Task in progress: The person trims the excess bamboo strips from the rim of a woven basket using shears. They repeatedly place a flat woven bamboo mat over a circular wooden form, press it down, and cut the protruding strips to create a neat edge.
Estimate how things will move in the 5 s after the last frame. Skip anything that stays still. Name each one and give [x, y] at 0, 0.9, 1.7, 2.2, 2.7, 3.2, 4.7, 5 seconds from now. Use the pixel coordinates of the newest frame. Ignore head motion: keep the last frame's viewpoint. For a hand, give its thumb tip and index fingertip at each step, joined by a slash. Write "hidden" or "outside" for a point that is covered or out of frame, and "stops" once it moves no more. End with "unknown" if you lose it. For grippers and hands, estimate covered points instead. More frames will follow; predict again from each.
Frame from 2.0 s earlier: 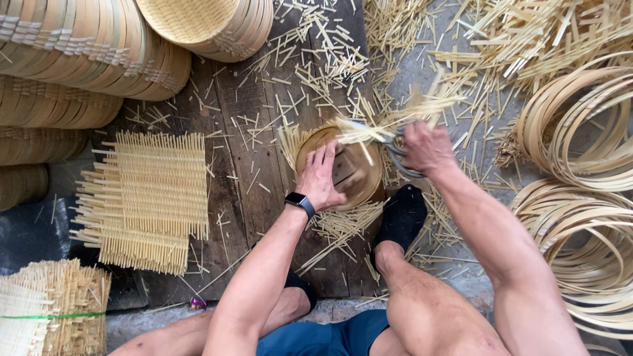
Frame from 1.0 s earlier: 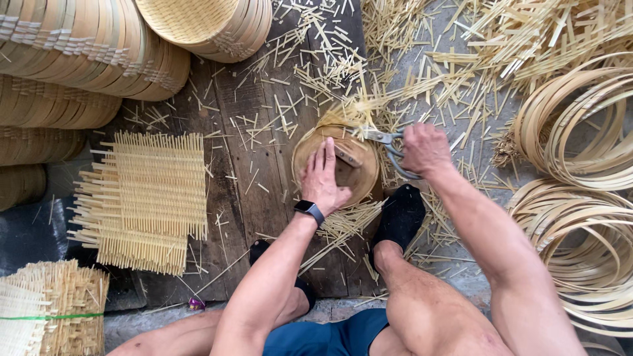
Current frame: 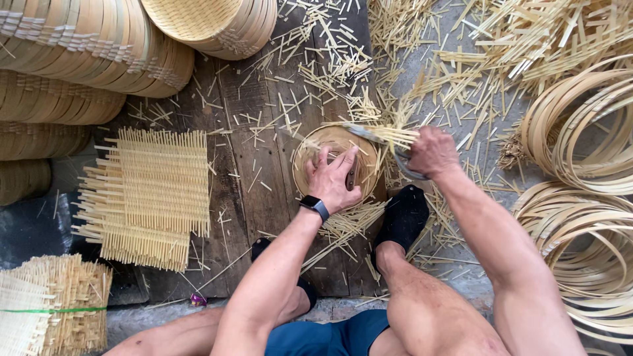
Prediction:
large metal shears: [391, 144] [391, 146] [406, 143] [460, 105] [455, 113] stops
round wooden form with handle: [337, 165] [342, 172] [342, 172] [344, 172] [349, 179] [351, 178] [346, 166] [344, 162]
shallow round woven bamboo basket: [336, 165] [341, 172] [341, 172] [344, 172] [350, 177] [352, 176] [345, 166] [343, 163]
left hand: [356, 191]/[355, 146] [350, 202]/[367, 169] [353, 202]/[364, 190] [315, 85]/[288, 50] [349, 143]/[344, 138] [355, 140]/[348, 135] [326, 192]/[329, 190] [332, 193]/[334, 190]
right hand: [409, 148]/[425, 142] [410, 150]/[417, 139] [414, 150]/[425, 145] [449, 134]/[472, 129] [379, 168]/[385, 162] [382, 166]/[386, 166] [378, 179]/[377, 184] [377, 180]/[376, 183]

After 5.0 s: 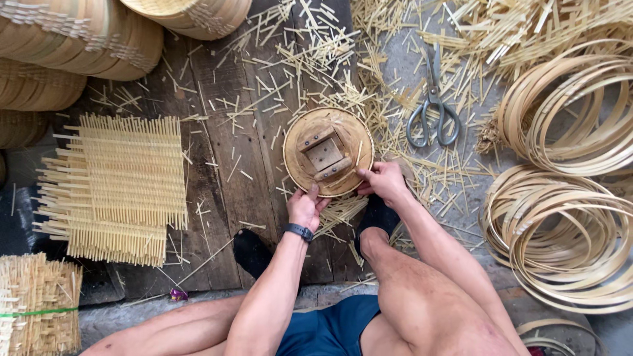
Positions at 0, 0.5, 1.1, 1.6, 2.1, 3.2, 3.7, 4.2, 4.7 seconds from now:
round wooden form with handle: [327, 152] [332, 145] [341, 141] [352, 152] [336, 154] [331, 157] stops
shallow round woven bamboo basket: [327, 152] [318, 138] [331, 131] [298, 131] [258, 132] [322, 146] [324, 128] outside outside
left hand: [315, 184]/[317, 182] [299, 176]/[291, 156] [311, 133]/[308, 117] [251, 115]/[268, 123] [188, 108]/[207, 111] [275, 117]/[282, 120] [330, 181]/[341, 164] [191, 0]/outside [192, 7]/outside
right hand: [360, 170]/[359, 174] [351, 164]/[363, 144] [329, 162]/[346, 142] [370, 170]/[362, 155] [373, 155]/[351, 158] [424, 150]/[424, 142] [381, 175]/[383, 167] [379, 173]/[378, 168] [377, 171]/[377, 167]

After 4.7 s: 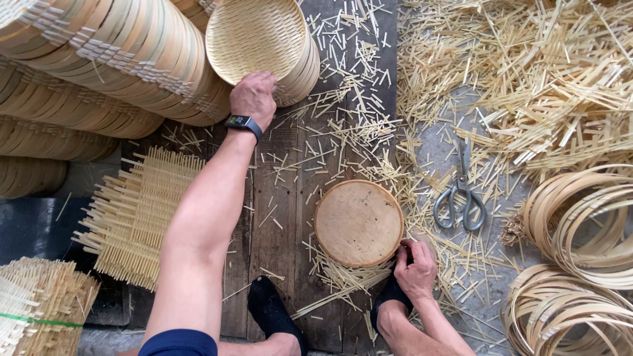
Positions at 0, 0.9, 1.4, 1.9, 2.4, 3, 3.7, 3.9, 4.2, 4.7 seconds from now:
shallow round woven bamboo basket: [256, 38] [260, 63] stops
square woven bamboo mat: [168, 200] [170, 206] [153, 189] [364, 229] [348, 220] [342, 216] [338, 219] [344, 224] stops
left hand: [269, 83]/[274, 78] [221, 224]/[186, 205] [149, 206]/[155, 201] [357, 285]/[367, 268] [304, 219]/[301, 215] [299, 219]/[297, 216] [280, 214]/[255, 201] [268, 207]/[246, 195] [260, 208]/[241, 197] [335, 236]/[332, 222]
right hand: [402, 247]/[402, 243] [399, 254]/[399, 249] [402, 246]/[403, 243] [405, 240]/[406, 227] [389, 230]/[393, 223] [381, 225]/[391, 215] [533, 328]/[581, 332] outside outside outside

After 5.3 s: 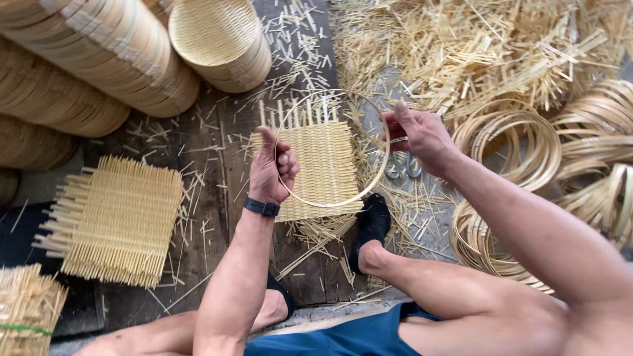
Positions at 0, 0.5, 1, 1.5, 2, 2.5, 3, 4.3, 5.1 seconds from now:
square woven bamboo mat: [312, 168] [312, 168] [312, 168] [312, 168] [312, 168] [312, 168] [312, 168] [302, 147] [306, 141]
thin bamboo hoop: [331, 148] [315, 173] [299, 147] [305, 158] [307, 160] [306, 160] [304, 160] [305, 156] [307, 151]
left hand: [260, 132]/[282, 150] [250, 138]/[252, 157] [246, 142]/[254, 143] [269, 164]/[266, 160] [270, 166]/[264, 162] [270, 165]/[263, 161] [266, 167]/[262, 165] [293, 126]/[291, 121] [295, 120]/[296, 117]
right hand: [399, 104]/[380, 123] [359, 124]/[367, 151] [346, 142]/[348, 133] [342, 151]/[345, 142] [344, 156]/[347, 150] [345, 153]/[348, 146] [342, 153]/[346, 147] [299, 189]/[287, 156] [305, 148]/[303, 132]

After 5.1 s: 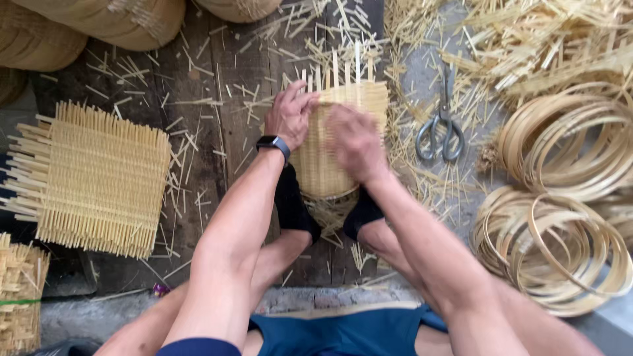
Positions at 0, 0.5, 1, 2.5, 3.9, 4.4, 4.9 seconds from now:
large metal shears: [442, 117] [442, 117] [442, 117] [442, 117] [438, 155] [418, 163] [430, 165]
round wooden form with handle: hidden hidden hidden hidden [336, 154] [335, 157] [353, 152]
square woven bamboo mat: [329, 138] [328, 146] [325, 152] [322, 157] [337, 152] [336, 155] [353, 152]
thin bamboo hoop: [328, 148] [327, 147] [325, 152] [321, 156] [336, 154] [335, 157] [352, 152]
left hand: [316, 102]/[317, 95] [316, 96]/[311, 105] [315, 99]/[309, 109] [317, 128]/[299, 104] [351, 177]/[344, 128] [352, 174]/[335, 132] [357, 175]/[365, 135]
right hand: [326, 145]/[326, 123] [337, 97]/[335, 96] [353, 99]/[354, 123] [418, 108]/[423, 101] [411, 176]/[407, 166] [395, 179]/[405, 185] [409, 179]/[414, 185]

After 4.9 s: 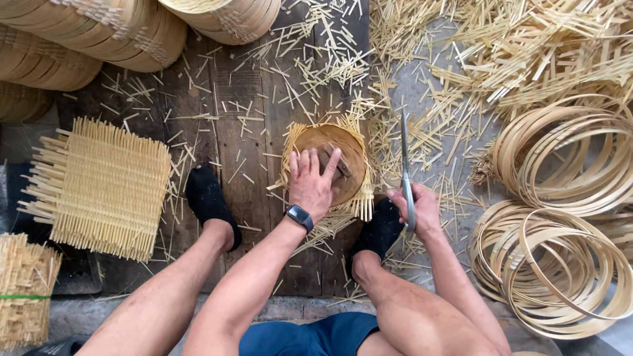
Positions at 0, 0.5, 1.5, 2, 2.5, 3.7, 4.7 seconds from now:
large metal shears: [407, 180] [402, 179] [380, 157] [378, 153] [381, 155] [384, 158] [384, 160]
left hand: [334, 189]/[336, 150] [328, 180]/[335, 148] [354, 178]/[329, 140] [351, 191]/[344, 148] [340, 200]/[351, 161] [343, 192]/[314, 140] [322, 210]/[337, 149]
right hand: [391, 194]/[398, 201] [388, 198]/[396, 201] [389, 167]/[406, 161] [396, 167]/[409, 155] [389, 170]/[409, 158] [404, 164]/[413, 158] [406, 167]/[411, 158]

